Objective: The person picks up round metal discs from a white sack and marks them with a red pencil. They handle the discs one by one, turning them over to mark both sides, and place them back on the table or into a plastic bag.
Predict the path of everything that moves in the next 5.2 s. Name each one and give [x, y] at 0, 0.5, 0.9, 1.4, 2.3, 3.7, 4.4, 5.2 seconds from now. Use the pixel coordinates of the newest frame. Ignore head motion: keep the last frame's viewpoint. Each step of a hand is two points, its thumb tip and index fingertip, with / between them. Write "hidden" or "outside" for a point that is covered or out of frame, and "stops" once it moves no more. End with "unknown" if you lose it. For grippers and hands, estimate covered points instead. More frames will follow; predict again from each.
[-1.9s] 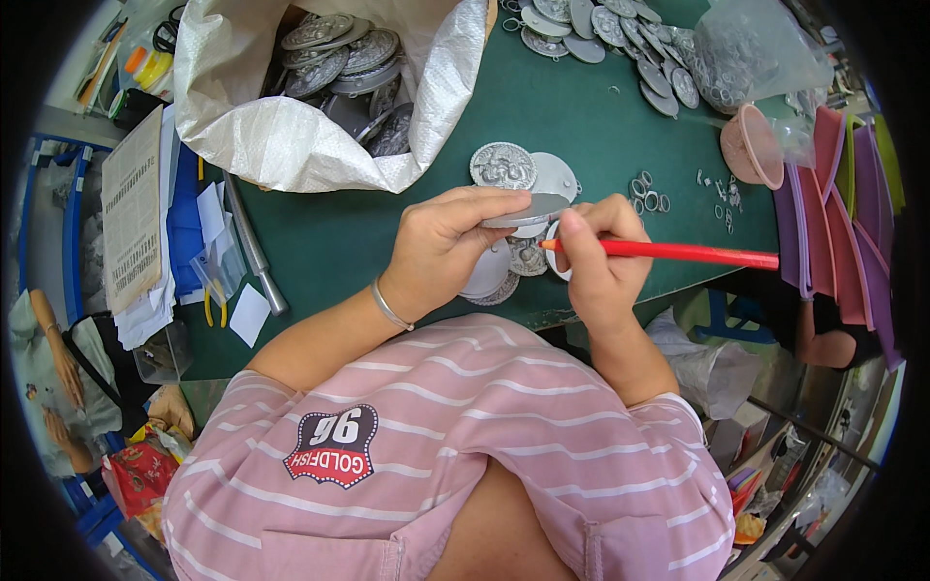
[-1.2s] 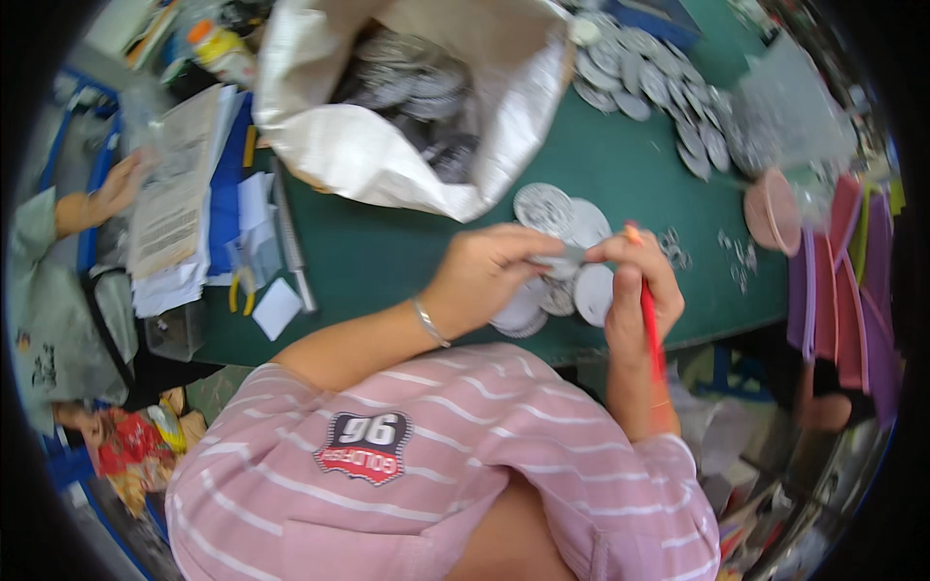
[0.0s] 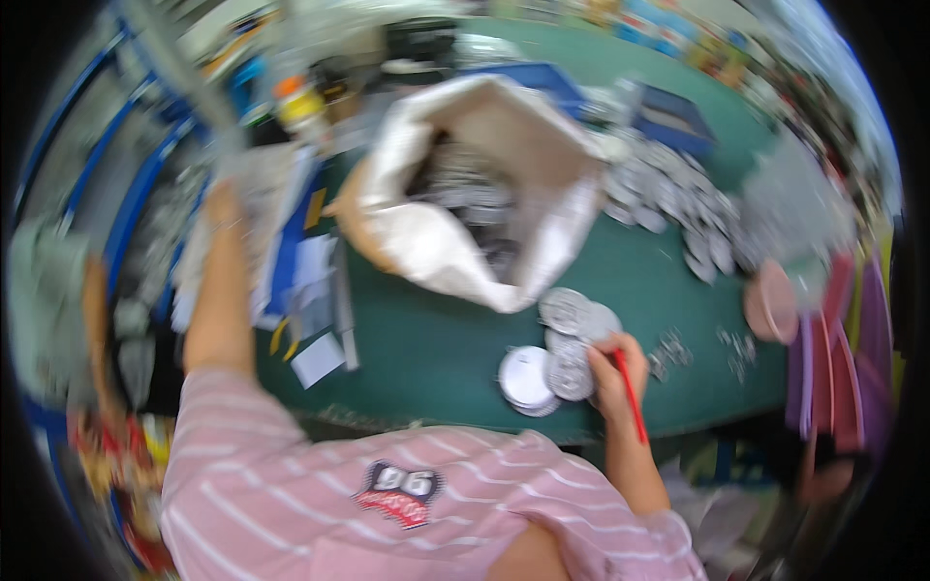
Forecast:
red pencil: [631, 392] [628, 395] [641, 251] stops
clear plastic bag: [221, 151] [213, 115] [669, 265] [652, 300] [675, 291] [650, 370] [654, 291] [644, 313]
bunch of small metal medallions: [215, 188] [212, 157] [637, 358] [610, 350] [612, 302] [659, 350] [635, 279] [821, 138]
left hand: [235, 182]/[238, 184] [177, 134]/[199, 110] [604, 232]/[631, 263] [610, 266]/[619, 289] [597, 259]/[634, 256] [673, 363]/[671, 333] [606, 269]/[618, 298] [605, 303]/[612, 310]
right hand: [592, 353]/[603, 351] [622, 323]/[621, 329] [663, 292]/[672, 283] [709, 268]/[716, 255] [785, 281]/[775, 279] [670, 337]/[650, 318] [627, 277]/[636, 281] [819, 146]/[823, 156]

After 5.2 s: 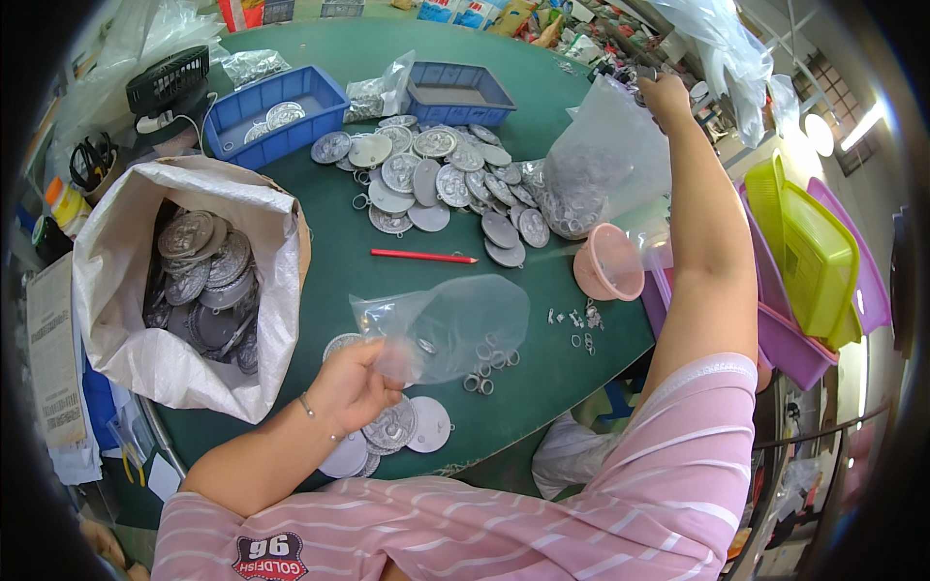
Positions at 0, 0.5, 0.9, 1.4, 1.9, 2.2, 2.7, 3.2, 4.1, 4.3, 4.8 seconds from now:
clear plastic bag: [443, 328] [460, 355] [462, 360] [458, 366] [466, 379] [466, 381] [458, 360] [473, 318] [446, 317] [440, 318] [451, 342]
bunch of small metal medallions: [645, 76] [651, 113] [650, 128] [647, 147] [644, 166] hidden hidden hidden hidden hidden hidden
left hand: [386, 340]/[398, 344] [395, 346]/[411, 347] [397, 350]/[410, 354] [402, 358]/[411, 362] [406, 366]/[412, 372] [410, 371]/[416, 367] [391, 344]/[405, 351] [417, 343]/[415, 338] [363, 320]/[379, 326] [367, 325]/[383, 332] [401, 360]/[412, 342]
right hand: [642, 84]/[648, 94] [643, 125]/[650, 128] [628, 125]/[629, 121] [627, 115]/[628, 116] [625, 158]/[641, 158] [619, 110]/[624, 114] [647, 77]/[640, 82] [509, 342]/[462, 332] [674, 106]/[671, 104] [636, 110]/[632, 102] [491, 357]/[491, 299]

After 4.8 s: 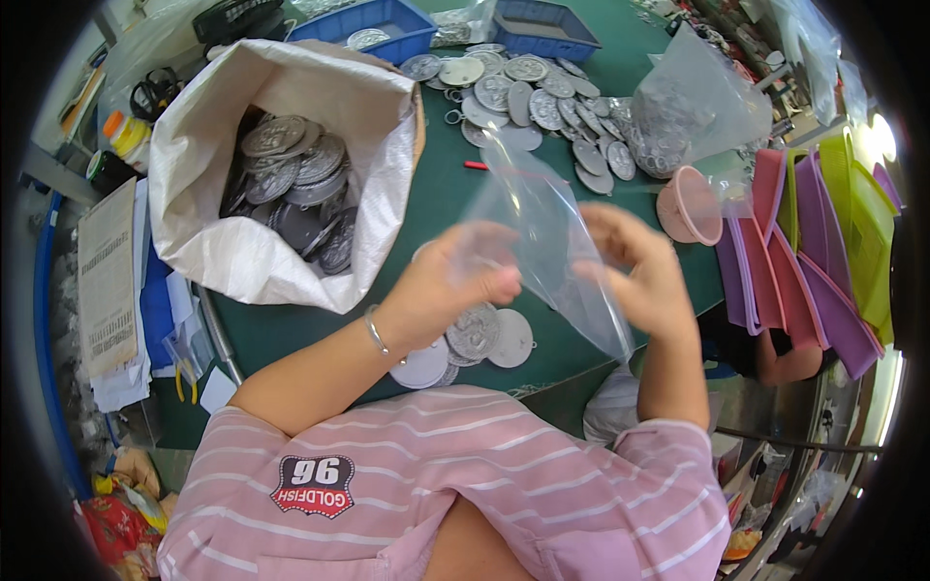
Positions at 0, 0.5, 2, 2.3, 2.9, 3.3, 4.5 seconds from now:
red pencil: [501, 170] [501, 170] [558, 122] [562, 276] [537, 368] [541, 373] [513, 368]
clear plastic bag: [545, 247] [648, 215] [635, 210] stops
round embossed metal disc: hidden hidden [543, 112] [500, 249] [465, 333] [470, 317] [457, 327]
left hand: [499, 256]/[507, 243] [421, 310]/[422, 304] [458, 330]/[466, 301] [470, 308]/[449, 234] [444, 348]/[449, 333] [423, 328]/[440, 312] [448, 329]/[452, 315]
right hand: [585, 264]/[587, 207] [683, 228]/[685, 210] [553, 118]/[565, 119] [533, 233]/[556, 238] [498, 336]/[539, 329] [501, 329]/[530, 332] [477, 337]/[516, 344]

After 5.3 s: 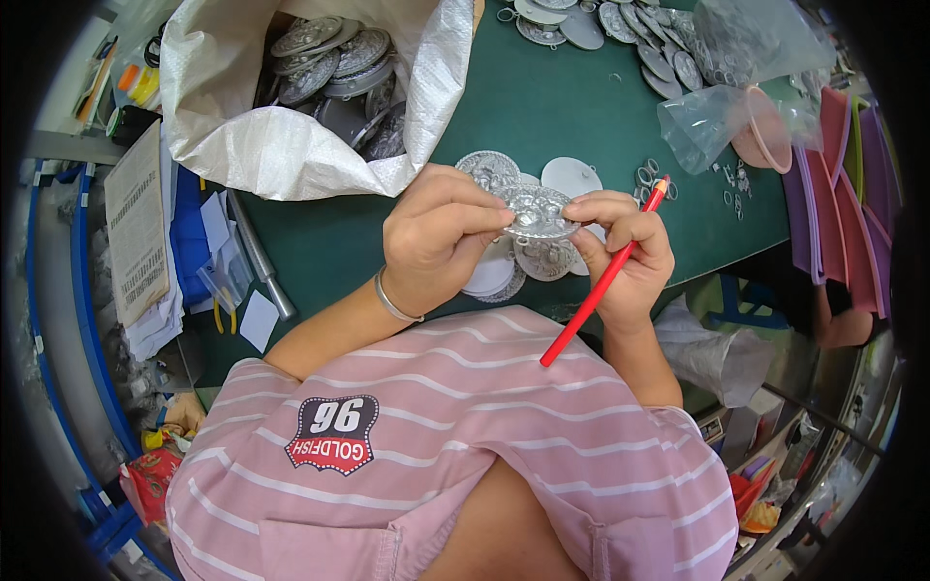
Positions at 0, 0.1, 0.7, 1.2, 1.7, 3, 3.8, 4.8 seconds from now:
red pencil: [606, 273] [603, 273] [556, 239] [539, 228] [607, 241] [714, 524] outside [664, 312]
round embossed metal disc: [535, 212] [533, 212] [519, 206] [514, 196] [500, 153] [488, 147] [492, 140] [554, 242]
left hand: [494, 218]/[504, 214] [493, 218]/[504, 215] [494, 213]/[486, 207] [490, 195]/[485, 175] [486, 169]/[466, 134] [483, 168]/[466, 136] [485, 161]/[466, 128] [520, 241]/[505, 212]
right hand: [568, 231]/[611, 243] [565, 234]/[607, 244] [539, 215]/[560, 215] [530, 206]/[552, 207] [610, 222]/[618, 226] [719, 513]/[718, 503] outside [588, 295]/[660, 277]

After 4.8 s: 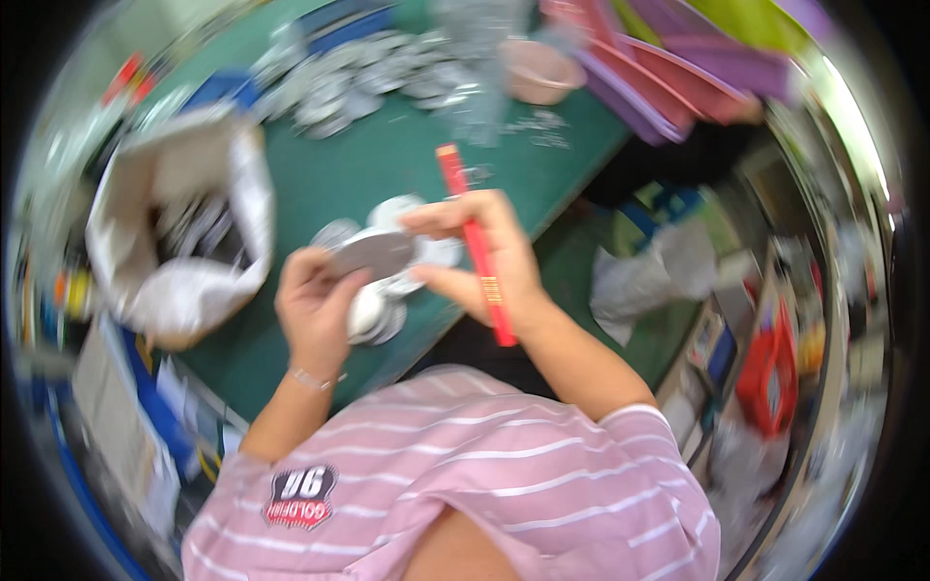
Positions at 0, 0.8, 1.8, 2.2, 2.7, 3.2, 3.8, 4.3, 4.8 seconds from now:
red pencil: [477, 244] [373, 273] [408, 243] [377, 274] [401, 260] [385, 284] [400, 263] [413, 258] [418, 295]
round embossed metal disc: [372, 257] [321, 322] [310, 313] [303, 317] [328, 300] [321, 307] [332, 311] [330, 289] [335, 321]
left hand: [362, 275]/[337, 260] [305, 311]/[338, 311] [320, 317]/[312, 293] [326, 321]/[301, 318] [335, 327]/[320, 312] [323, 318]/[310, 307] [305, 327]/[300, 311] [299, 311]/[333, 315] [305, 302]/[324, 295]
right hand: [414, 274]/[448, 223] [345, 305]/[357, 266] [394, 239]/[368, 231] [342, 316]/[333, 267] [359, 284]/[367, 245] [346, 307]/[351, 276] [355, 270]/[365, 263] [363, 254]/[377, 249] [379, 305]/[392, 303]

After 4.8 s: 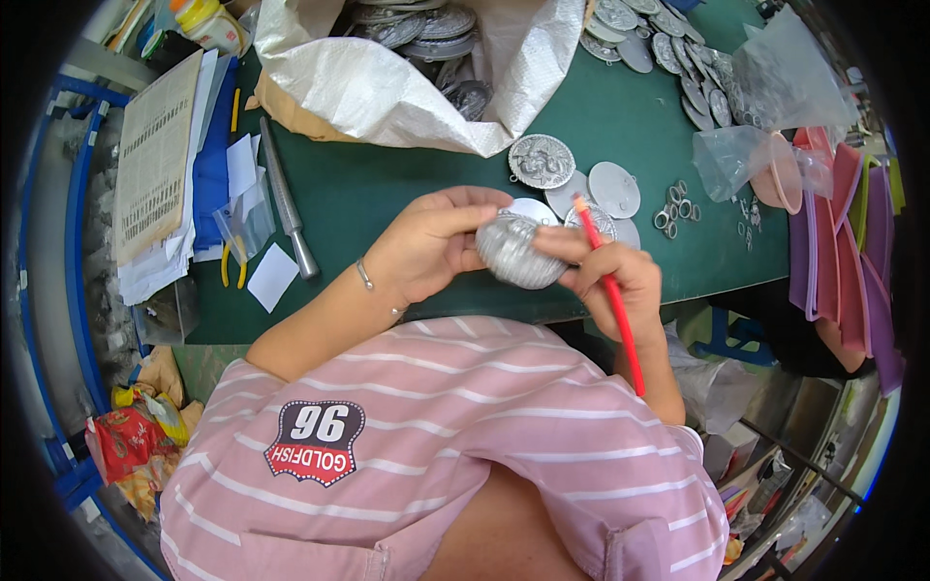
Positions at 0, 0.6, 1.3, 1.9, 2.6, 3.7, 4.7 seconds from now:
red pencil: [612, 293] [649, 142] [660, 64] [664, 247] [729, 268] [713, 254] [692, 259]
round embossed metal disc: [520, 250] [628, 18] stops
round embossed metal disc: hidden hidden [632, 50] [585, 189] [566, 200] [556, 210] [557, 206]
left hand: [487, 195]/[505, 201] [535, 196]/[530, 151] [531, 234]/[536, 193] [551, 200]/[556, 181] [536, 216]/[537, 196] [527, 218]/[539, 201] [523, 215]/[538, 195]
right hand: [566, 267]/[583, 277] [633, 118]/[646, 115] [656, 47]/[670, 54] [630, 201]/[662, 210] [687, 212]/[679, 224] [653, 197]/[653, 221] [619, 200]/[623, 222]

